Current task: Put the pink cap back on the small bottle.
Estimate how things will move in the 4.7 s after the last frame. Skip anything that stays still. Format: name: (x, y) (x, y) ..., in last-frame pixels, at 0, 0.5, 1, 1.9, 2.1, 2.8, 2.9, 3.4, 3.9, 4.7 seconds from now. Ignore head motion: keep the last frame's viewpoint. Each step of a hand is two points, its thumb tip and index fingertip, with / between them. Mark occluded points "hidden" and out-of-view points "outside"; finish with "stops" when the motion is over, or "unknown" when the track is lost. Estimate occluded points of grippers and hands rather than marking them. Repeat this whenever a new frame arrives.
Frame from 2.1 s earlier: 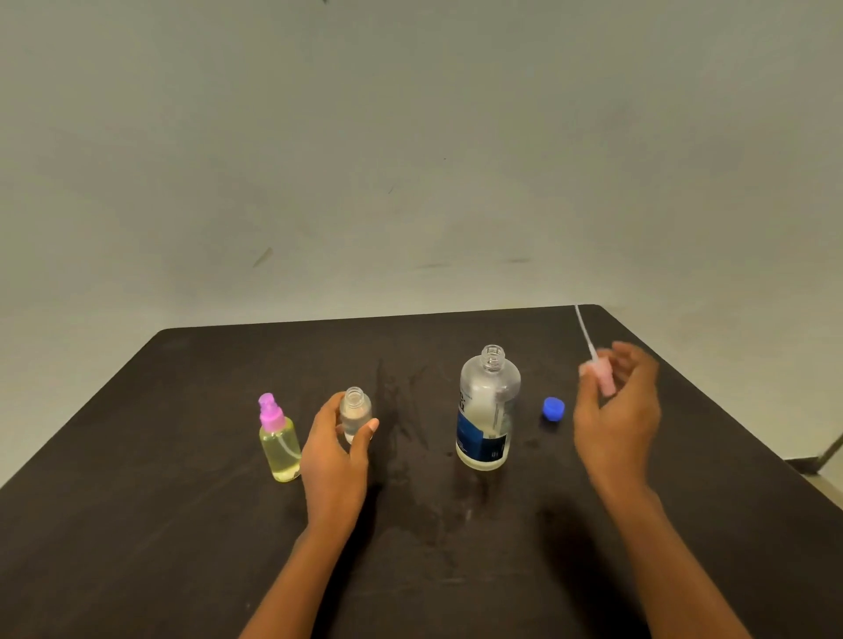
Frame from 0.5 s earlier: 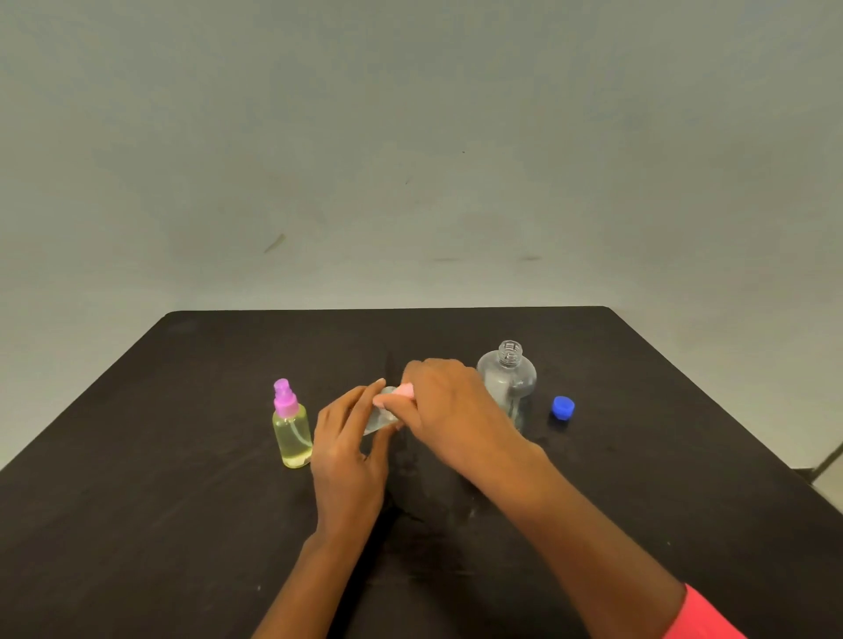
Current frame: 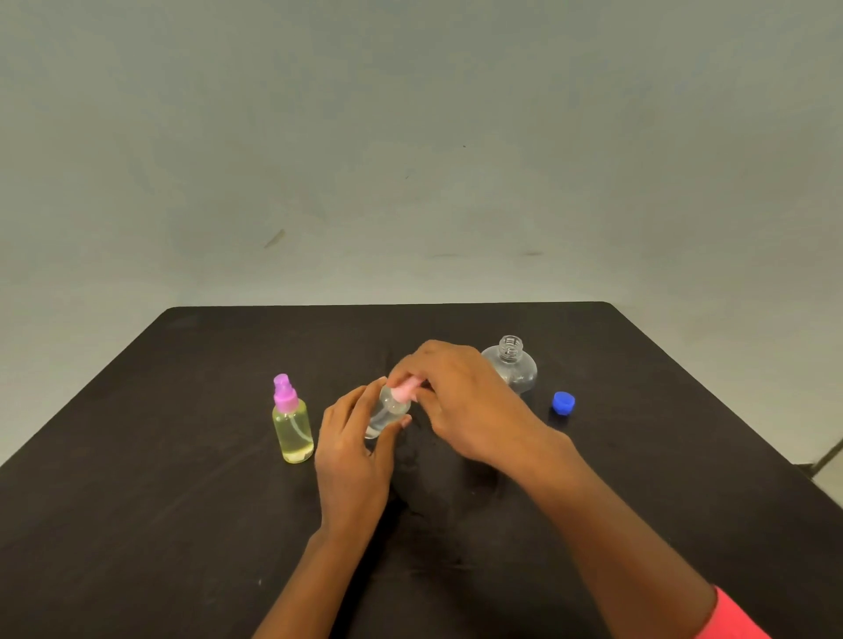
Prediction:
right hand: (408, 401)/(385, 379) (405, 400)/(390, 373) (398, 388)/(391, 361) (392, 370)/(434, 399) (393, 390)/(393, 369) (403, 390)/(394, 375) (406, 384)/(397, 378) (400, 390)/(402, 364) (397, 363)/(432, 390) (387, 362)/(420, 380)

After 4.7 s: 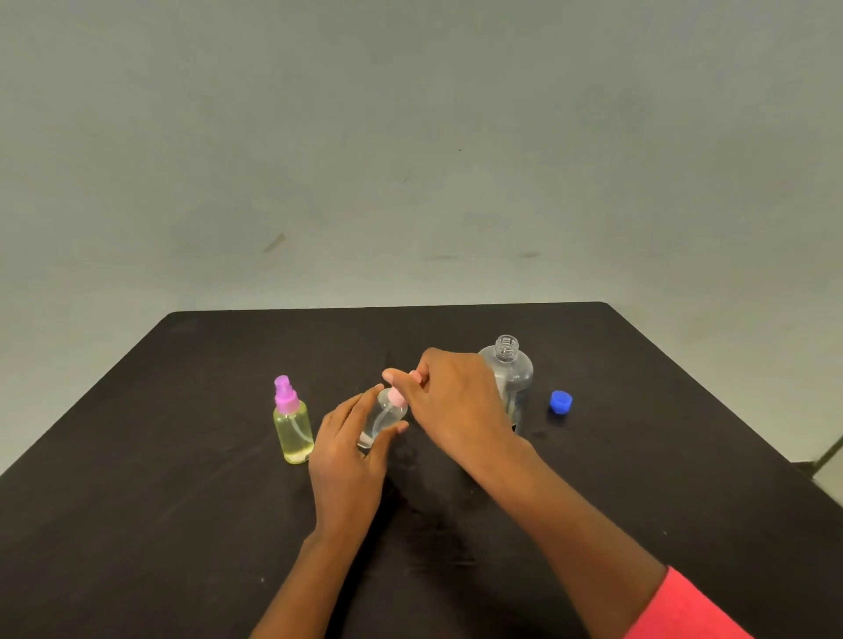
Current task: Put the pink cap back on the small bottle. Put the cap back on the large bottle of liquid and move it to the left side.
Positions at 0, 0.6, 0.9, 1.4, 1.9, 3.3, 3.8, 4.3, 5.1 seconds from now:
pink spray cap: (402, 391) (372, 388) (364, 384) stops
blue bottle cap: (560, 402) (560, 402) (560, 402) (560, 402) (554, 366) (516, 337) (516, 330) (508, 344) (513, 331)
left hand: (398, 422)/(379, 387) (386, 422)/(352, 391) (393, 417)/(335, 376) (416, 397)/(363, 345) (526, 394)/(470, 329) (534, 387)/(495, 341) (533, 383)/(493, 337) (533, 385)/(489, 338) (531, 385)/(495, 348)
right hand: (385, 363)/(418, 381) (432, 342)/(426, 345) (464, 332)/(451, 319) (546, 400)/(556, 357) (542, 365)/(541, 353) (508, 340)/(478, 330) (469, 315)/(502, 331) (479, 323)/(487, 326) (466, 339)/(504, 337)

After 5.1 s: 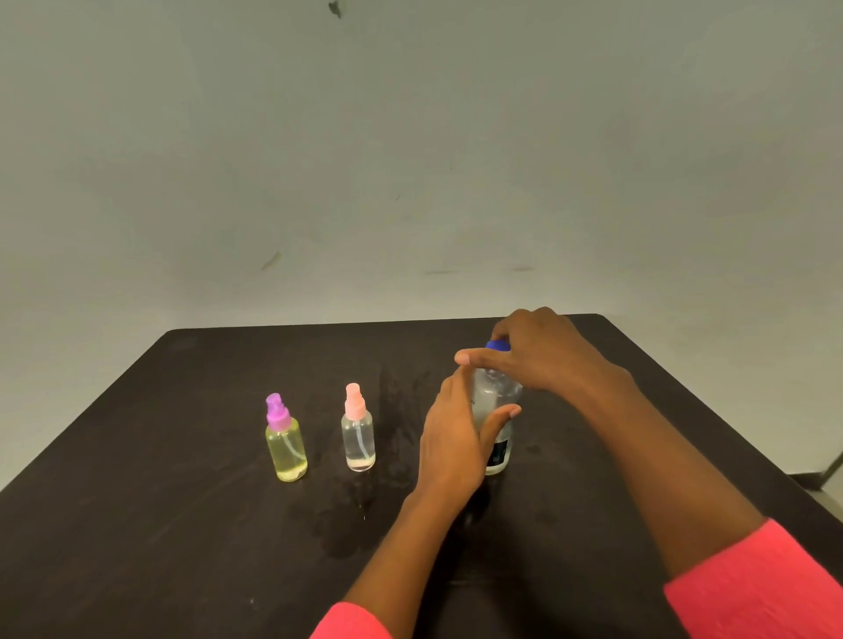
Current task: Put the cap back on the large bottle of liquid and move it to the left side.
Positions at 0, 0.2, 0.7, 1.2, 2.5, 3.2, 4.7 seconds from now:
right hand: (455, 355)/(495, 352) (487, 362)/(461, 339) (469, 347)/(469, 324) (462, 338)/(502, 341) (461, 338)/(495, 336) (462, 338)/(512, 343) (474, 333)/(501, 318)

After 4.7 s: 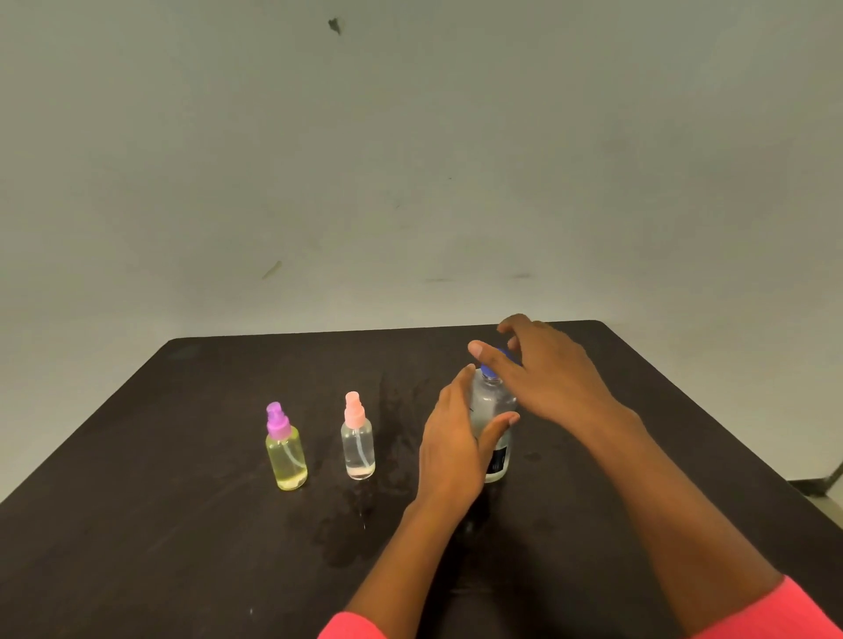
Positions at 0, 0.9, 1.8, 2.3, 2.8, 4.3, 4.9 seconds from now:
pink spray cap: (354, 408) (354, 408) (357, 394) (364, 344) (361, 307) (363, 296) (363, 296)
small clear bottle: (358, 448) (358, 448) (359, 428) (366, 371) (363, 330) (365, 324) (365, 324)
yellow spray bottle with purple cap: (285, 451) (285, 451) (328, 424) (342, 371) (343, 328) (346, 319) (346, 319)
left hand: (519, 408)/(478, 364) (284, 457)/(223, 413) (337, 436)/(326, 405) (344, 381)/(335, 351) (345, 336)/(339, 314) (400, 366)/(395, 358) (486, 418)/(452, 355)
right hand: (471, 341)/(498, 325) (373, 460)/(394, 398) (345, 435)/(358, 397) (357, 372)/(371, 343) (357, 334)/(371, 319) (388, 335)/(396, 302) (526, 413)/(551, 353)

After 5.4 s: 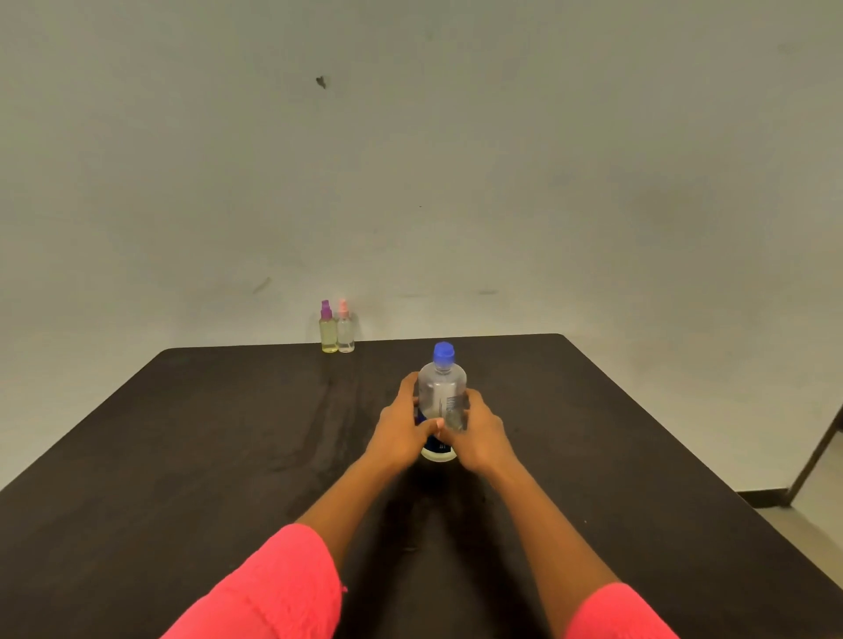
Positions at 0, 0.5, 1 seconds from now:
blue bottle cap: (444, 353) (412, 324) (400, 294)
large clear bottle with blue label: (441, 407) (412, 373) (402, 334)
left hand: (440, 419)/(426, 370) (406, 377)/(397, 346) (396, 334)/(388, 311)
right hand: (437, 427)/(453, 396) (406, 387)/(423, 360) (397, 341)/(411, 320)

